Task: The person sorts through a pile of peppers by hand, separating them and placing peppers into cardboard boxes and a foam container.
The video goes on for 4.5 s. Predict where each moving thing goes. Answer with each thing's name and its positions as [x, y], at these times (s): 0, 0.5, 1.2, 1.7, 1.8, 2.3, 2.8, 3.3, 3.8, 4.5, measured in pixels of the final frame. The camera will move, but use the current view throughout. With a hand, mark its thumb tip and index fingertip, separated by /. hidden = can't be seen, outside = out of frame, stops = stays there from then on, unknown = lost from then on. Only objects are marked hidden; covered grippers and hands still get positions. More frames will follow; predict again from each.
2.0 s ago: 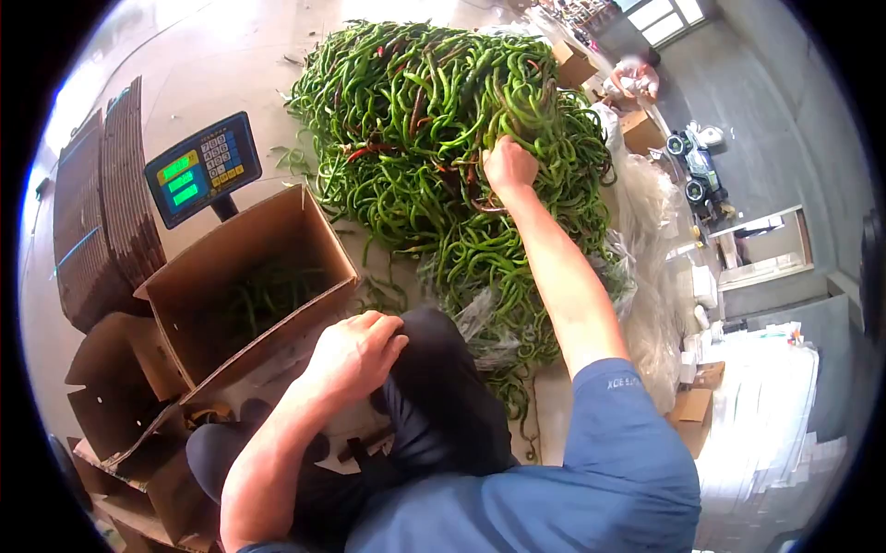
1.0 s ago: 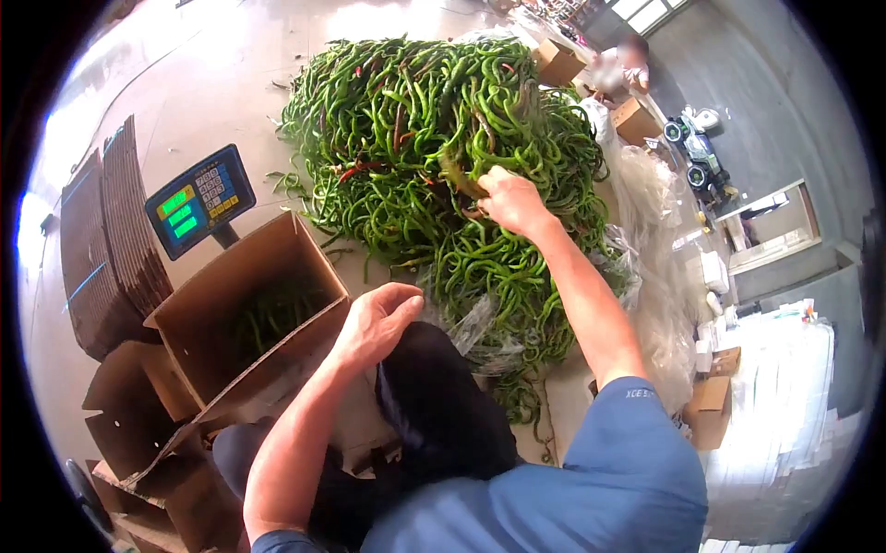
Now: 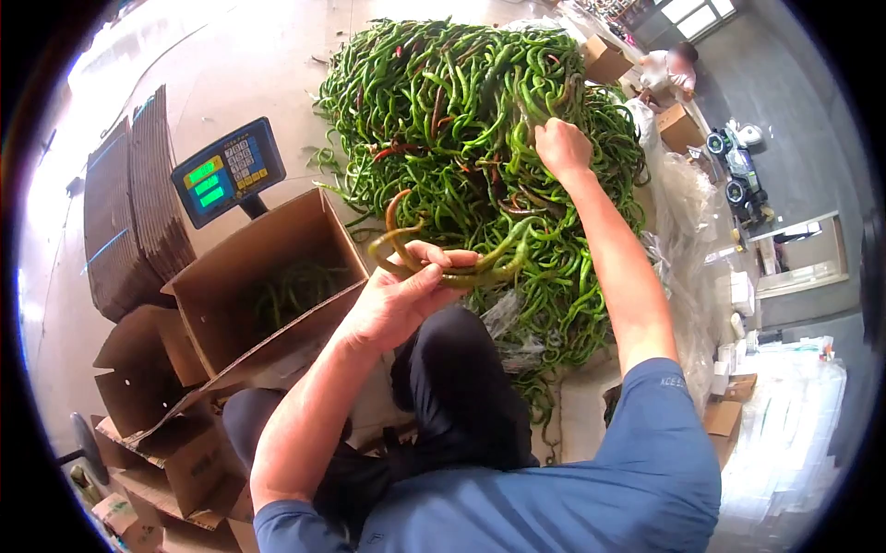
bunch of long green and reddish peppers: [422, 263] [399, 240] [406, 230] [389, 237] [387, 237] [391, 244] [375, 243] [363, 241] [365, 242] [377, 248]
long olive-green pepper: hidden hidden hidden hidden hidden hidden hidden hidden [500, 126] [482, 149]
left hand: [436, 265]/[443, 262] [402, 236]/[424, 250] [395, 214]/[419, 203] [384, 223]/[401, 208] [384, 229]/[400, 212] [377, 223]/[392, 210] [381, 231]/[387, 221] [373, 237]/[379, 230] [378, 243]/[385, 236] [396, 244]/[402, 237]
right hand: [540, 129]/[549, 136] [513, 118]/[523, 121] [460, 249]/[471, 245] [475, 161]/[492, 155] [484, 152]/[500, 148] [481, 132]/[485, 143] [489, 117]/[495, 122] [502, 102]/[504, 106] [503, 112]/[503, 118] [483, 177]/[491, 180]

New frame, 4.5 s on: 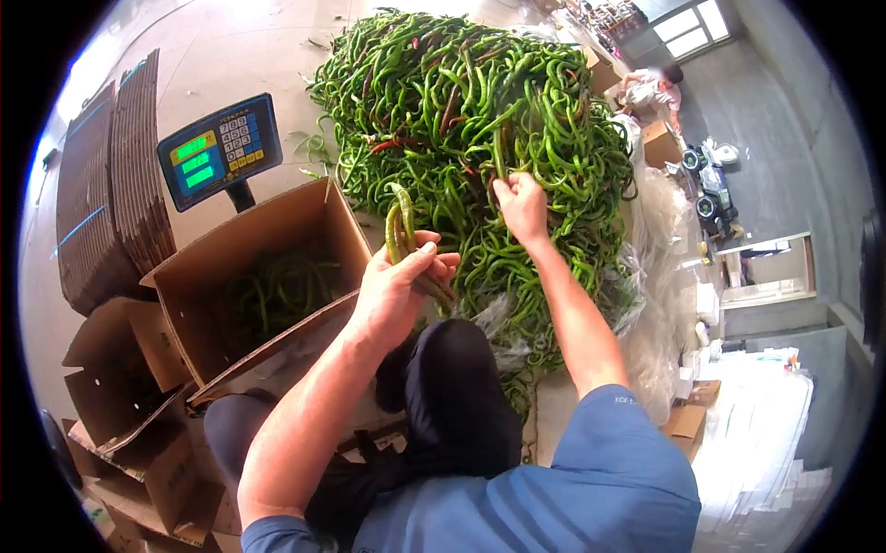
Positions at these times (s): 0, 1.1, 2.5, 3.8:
bunch of long green and reddish peppers: [407, 249] [395, 236] [394, 246] [407, 260]
long olive-green pepper: [500, 155] [386, 197] hidden hidden
long red-tipped pepper: hidden hidden [501, 203] [546, 246]
left hand: [430, 246]/[433, 239] [413, 233]/[411, 224] [419, 244]/[413, 234] [430, 250]/[428, 246]
right hand: [498, 182]/[504, 185] [501, 147]/[502, 150] [488, 122]/[481, 131] [567, 306]/[571, 293]

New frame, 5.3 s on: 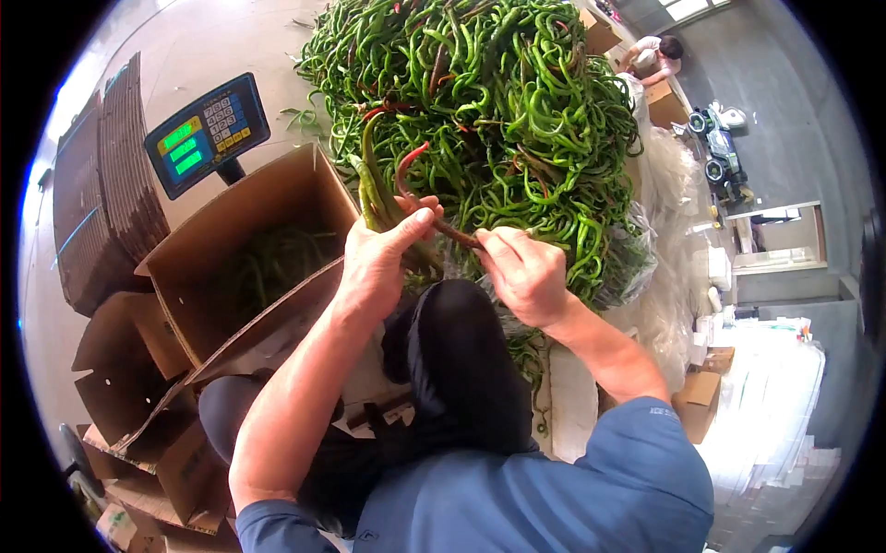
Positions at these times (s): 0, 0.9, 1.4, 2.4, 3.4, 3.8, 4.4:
bunch of long green and reddish peppers: [386, 207] [388, 209] [397, 213] [398, 217] [421, 215] stops
long red-tipped pepper: [426, 212] [400, 200] [398, 201] [399, 199] [420, 202] stops
long brownish pepper: [537, 169] [530, 163] [552, 182] [529, 203] [545, 210] [533, 196] [508, 229]
left hand: [425, 212]/[423, 208] [420, 212]/[417, 208] [427, 213]/[419, 208] [428, 208]/[421, 209] [454, 225]/[442, 222] stops
right hand: [489, 249]/[486, 231] [536, 180]/[543, 182] [568, 219]/[575, 225] [534, 243]/[543, 244] [545, 255]/[544, 258] [544, 227]/[535, 230] [522, 282]/[513, 289]

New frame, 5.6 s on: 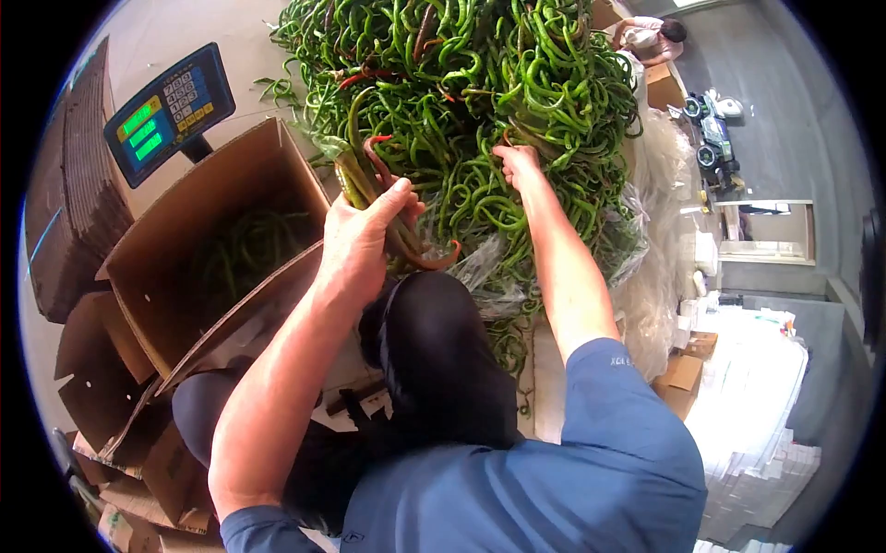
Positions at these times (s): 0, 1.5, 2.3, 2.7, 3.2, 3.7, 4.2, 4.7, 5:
bunch of long green and reddish peppers: [368, 194] [379, 197] [381, 190] [382, 191] [388, 192] [387, 192] [391, 193] [403, 199] [407, 199]
long red-tipped pepper: [381, 167] [394, 170] [396, 171] [398, 174] [402, 174] [400, 176] [404, 175] [415, 177] [420, 179]
curved green and brown peppers: hidden hidden hidden [538, 139] [522, 154] [519, 160] [521, 198] [546, 218] [578, 212]
left hand: [404, 184]/[397, 186] [418, 193]/[411, 191] [420, 198]/[412, 193] [421, 200]/[414, 196] [423, 200]/[416, 195] [422, 200]/[415, 197] [427, 201]/[417, 195] [439, 207]/[429, 195] [443, 209]/[435, 198]
right hand: [494, 148]/[502, 152] [511, 141]/[508, 146] [566, 147]/[549, 147] [573, 140]/[564, 130] [561, 158]/[560, 148] [563, 142]/[563, 139] [570, 175]/[563, 171] [547, 226]/[537, 214] [590, 227]/[584, 211]

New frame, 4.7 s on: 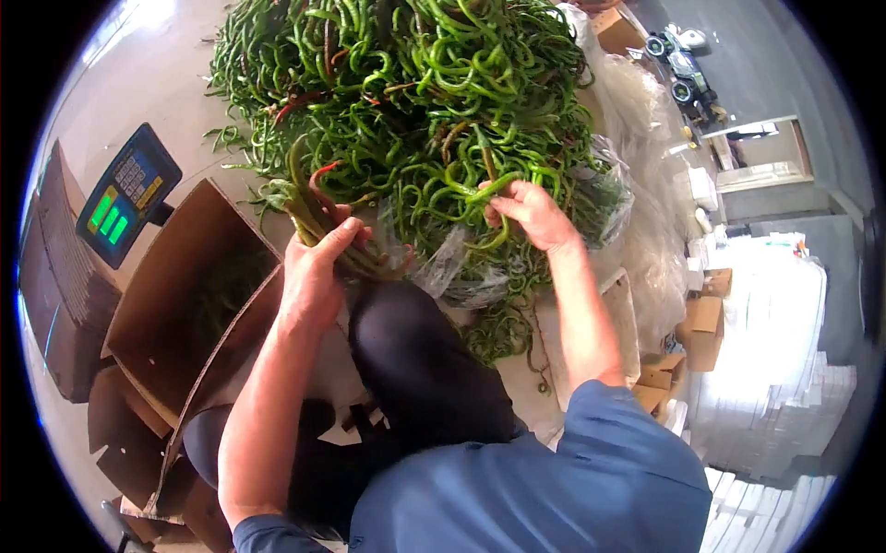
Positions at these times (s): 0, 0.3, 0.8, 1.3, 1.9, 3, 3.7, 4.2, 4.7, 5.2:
bunch of long green and reddish peppers: [320, 224] [323, 223] [323, 231] [322, 226] [319, 217] [318, 219] [56, 382] [116, 437] hidden hidden
curved green and brown peppers: [491, 196] [526, 181] [561, 186] [575, 166] [390, 185] [398, 155] hidden hidden hidden hidden
left hand: [352, 222]/[347, 211] [356, 223]/[352, 213] [353, 226]/[352, 216] [339, 207]/[342, 205] [284, 179]/[312, 175] [271, 174]/[299, 171] unknown
right hand: [493, 204]/[482, 195] [542, 193]/[534, 178] [585, 196]/[571, 188] [608, 171]/[594, 163] [400, 194]/[386, 195] [359, 135]/[369, 154] [208, 242]/[190, 185] [359, 226]/[359, 206] [480, 261]/[479, 254] [521, 202]/[517, 193]

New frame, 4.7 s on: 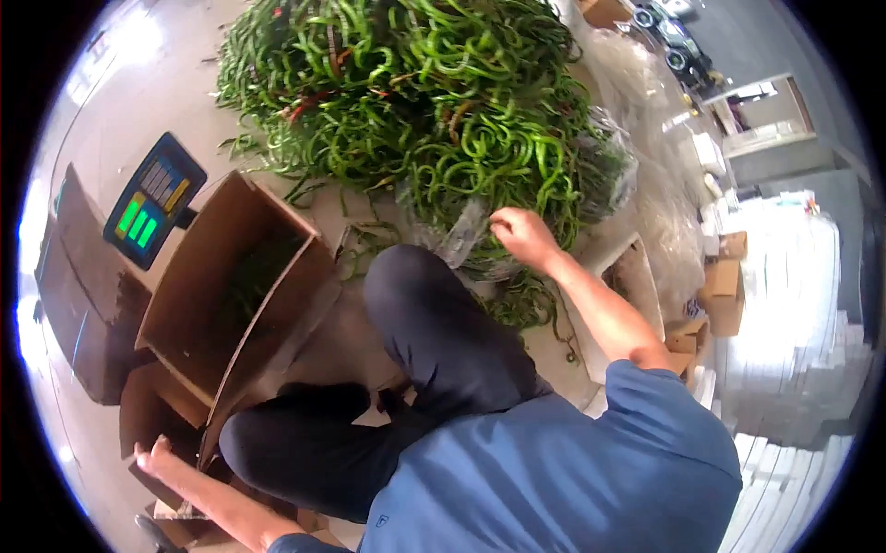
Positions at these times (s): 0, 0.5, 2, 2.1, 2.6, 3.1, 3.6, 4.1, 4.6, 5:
pair of long green and brown peppers: hidden hidden [525, 129] [526, 132] [554, 130] [566, 137] [587, 171] [459, 202] [403, 287] [404, 288]
left hand: [133, 440]/[133, 431] [285, 254]/[274, 218] [379, 259]/[379, 251] [378, 259]/[377, 251] [381, 260]/[379, 252] [378, 254]/[376, 245] [380, 243]/[379, 232] [453, 256]/[436, 189] [414, 288]/[407, 297] [390, 278]/[393, 276]
right hand: [496, 222]/[494, 217] [528, 168]/[523, 161] [523, 140]/[536, 136] [525, 134]/[537, 132] [556, 112]/[550, 112] [567, 122]/[558, 124] [624, 152]/[609, 147] [549, 215]/[526, 203] [487, 332]/[478, 319] [486, 335]/[462, 302]

